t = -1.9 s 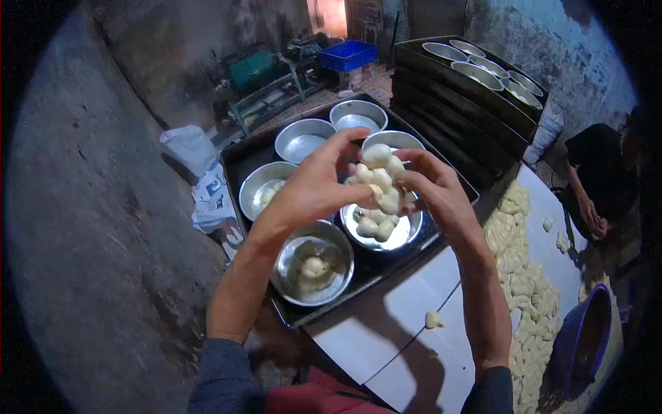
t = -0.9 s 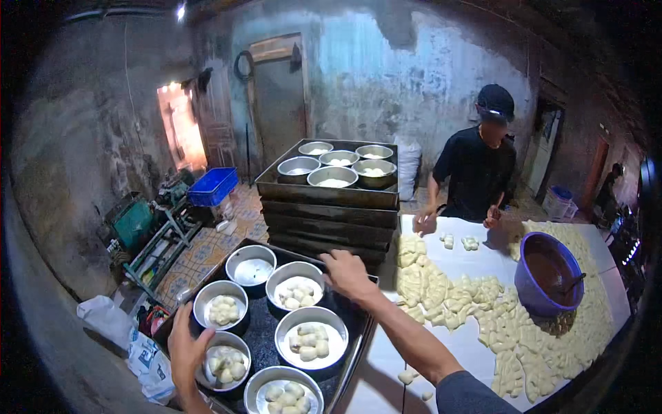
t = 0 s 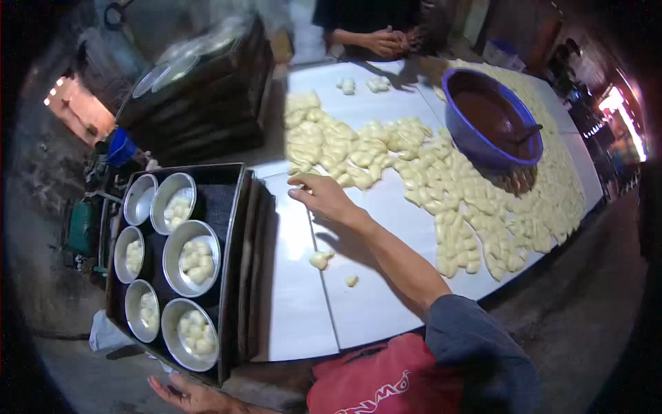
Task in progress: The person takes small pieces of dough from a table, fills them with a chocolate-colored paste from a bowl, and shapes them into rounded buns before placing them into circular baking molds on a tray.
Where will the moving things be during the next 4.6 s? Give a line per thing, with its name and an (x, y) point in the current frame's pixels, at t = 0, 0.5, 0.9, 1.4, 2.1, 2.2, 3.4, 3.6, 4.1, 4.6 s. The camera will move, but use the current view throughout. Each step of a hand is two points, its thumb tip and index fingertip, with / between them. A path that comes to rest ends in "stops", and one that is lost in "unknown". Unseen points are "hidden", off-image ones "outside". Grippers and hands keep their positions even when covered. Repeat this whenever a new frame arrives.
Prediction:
small pale dough piece: hidden (371, 184) (382, 193) (436, 230) (459, 240) (455, 242) (492, 158) (489, 156) (463, 193) (403, 240)
left hand: (165, 375)/(149, 375) (377, 219)/(369, 206) (367, 194)/(367, 184) (435, 235)/(429, 225) (475, 243)/(449, 210) (473, 244)/(445, 212) (377, 266)/(368, 254) (382, 267)/(376, 257) (447, 218)/(450, 215) (388, 240)/(392, 237)
right hand: (293, 190)/(293, 181) (380, 192)/(376, 175) (399, 200)/(396, 197) (445, 223)/(435, 220) (462, 232)/(454, 226) (460, 232)/(452, 227) (491, 158)/(489, 159) (483, 156)/(481, 156) (470, 165)/(465, 167) (408, 252)/(408, 225)

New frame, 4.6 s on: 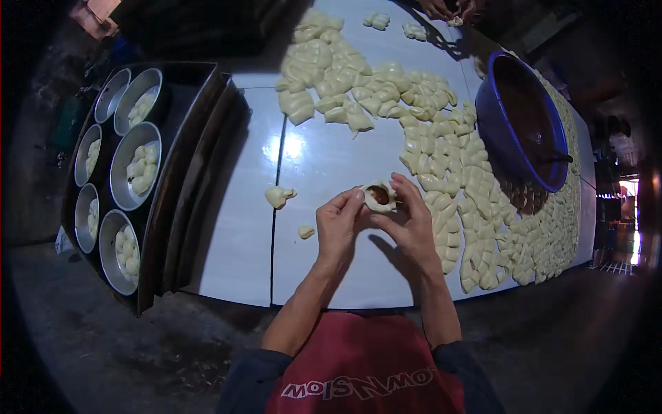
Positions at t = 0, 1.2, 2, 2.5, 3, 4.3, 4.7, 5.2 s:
small pale dough piece: (379, 197) (364, 213) (331, 212) (366, 224) (367, 216) stops
small pale dough piece: hidden hidden hidden hidden (380, 259) (516, 141) (512, 141) (531, 151)
left hand: (360, 190)/(367, 187) (360, 206)/(368, 205) (325, 202)/(327, 199) (358, 214)/(355, 211) (332, 228)/(328, 225) (478, 201)/(472, 185) (474, 204)/(470, 195) (489, 203)/(482, 195)
right hand: (380, 212)/(390, 181) (369, 210)/(376, 201) (339, 208)/(330, 200) (369, 219)/(364, 208) (371, 262)/(369, 258) (520, 134)/(518, 133) (514, 137)/(511, 136) (534, 136)/(529, 139)

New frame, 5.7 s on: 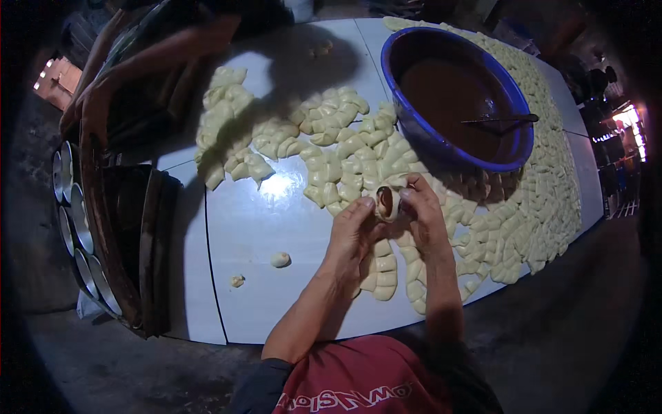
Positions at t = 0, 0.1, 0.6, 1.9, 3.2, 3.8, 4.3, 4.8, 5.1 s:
small pale dough piece: (387, 203) (377, 204) (355, 216) (277, 239) hidden (276, 244) stops
small pale dough piece: hidden hidden hidden hidden (337, 221) (405, 200) (457, 139) (362, 209) (324, 231)
left hand: (370, 196)/(383, 196) (359, 199)/(367, 197) (351, 197)/(349, 191) (283, 262)/(263, 228) (331, 234)/(327, 217) (419, 222)/(389, 168) (379, 229)/(379, 213) (346, 204)/(365, 204) (309, 224)/(317, 217)
right hand: (401, 192)/(400, 180) (381, 210)/(386, 189) (360, 215)/(357, 205) (290, 234)/(286, 229) (342, 227)/(347, 216) (427, 182)/(426, 172) (445, 127)/(445, 131) (376, 186)/(372, 183) (323, 242)/(325, 215)

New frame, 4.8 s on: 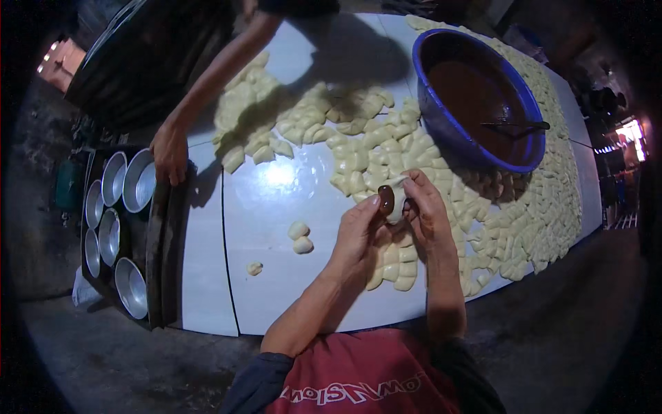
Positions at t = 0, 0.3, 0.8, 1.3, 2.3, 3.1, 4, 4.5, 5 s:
small pale dough piece: (391, 201) (348, 222) (344, 239) (348, 242) (319, 233) (314, 243) stops
small pale dough piece: hidden hidden hidden hidden (278, 153) (260, 147) (371, 219) (435, 188) (467, 135)
left hand: (375, 195)/(391, 196) (334, 213)/(340, 207) (337, 213)/(341, 211) (344, 232)/(348, 225) (291, 226)/(291, 213) (271, 163)/(267, 150) (348, 220)/(342, 197) (435, 221)/(408, 175) (398, 222)/(396, 207)
right hand: (405, 179)/(400, 175) (348, 232)/(352, 205) (347, 236)/(344, 226) (350, 231)/(357, 218) (325, 234)/(330, 229) (283, 153)/(283, 142) (373, 216)/(375, 208) (454, 166)/(452, 162) (460, 120)/(458, 123)

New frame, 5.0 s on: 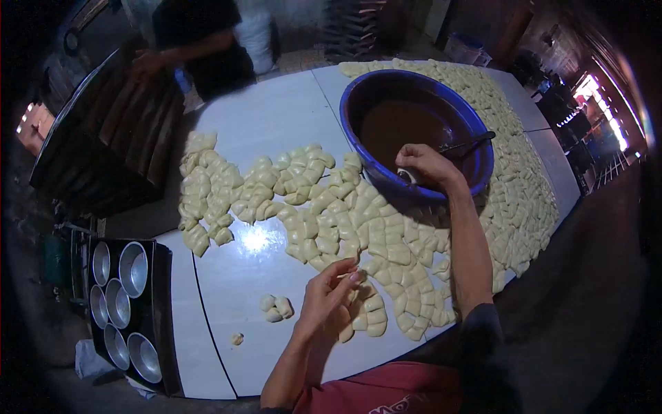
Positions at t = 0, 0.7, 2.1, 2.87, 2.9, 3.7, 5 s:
small pale dough piece: (408, 174) (302, 271) (241, 317) (261, 309) stops
small pale dough piece: hidden hidden hidden (222, 236) (222, 236) (278, 269) (407, 174)
left hand: (354, 274)/(352, 260) (288, 266)/(295, 264) (231, 303)/(246, 296) (258, 306)/(255, 297) (255, 305)/(251, 296) (262, 264)/(254, 249) (341, 277)/(341, 266)
right hand: (399, 161)/(398, 164) (315, 274)/(312, 254) (255, 313)/(246, 295) (282, 283)/(282, 271) (278, 276)/(279, 264) (282, 262)/(281, 253) (401, 173)/(402, 172)

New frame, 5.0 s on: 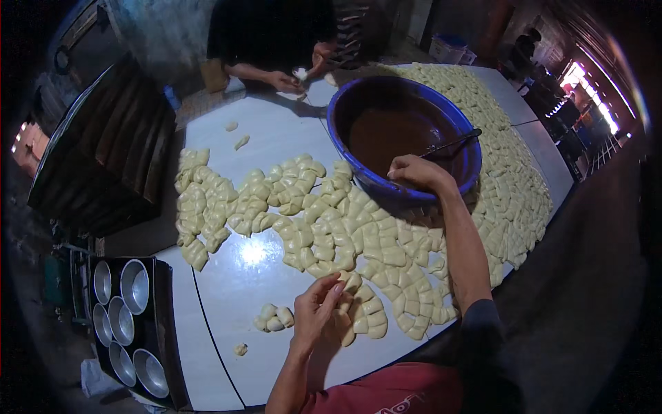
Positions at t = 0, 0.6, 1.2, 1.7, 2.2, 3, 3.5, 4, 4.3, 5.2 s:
small pale dough piece: (398, 178) (339, 251) (282, 305) (279, 325) (278, 355) (274, 336) stops
small pale dough piece: hidden hidden hidden hidden (365, 336) (379, 332) (413, 342) (388, 314) (384, 265) (384, 216)
left hand: (339, 284)/(339, 273) (327, 259)/(344, 252) (284, 302)/(285, 293) (279, 325)/(284, 314) (275, 343)/(283, 339) (341, 338)/(345, 324) (392, 338)/(393, 322) (394, 316)/(381, 274) (402, 280)/(372, 237) (359, 259)/(366, 247)
right hand: (393, 177)/(394, 177) (349, 218)/(345, 214) (291, 307)/(289, 299) (291, 329)/(291, 312) (286, 354)/(287, 342) (381, 331)/(391, 316) (422, 340)/(421, 320) (387, 307)/(392, 289) (403, 239)/(398, 235) (386, 185)/(384, 189)

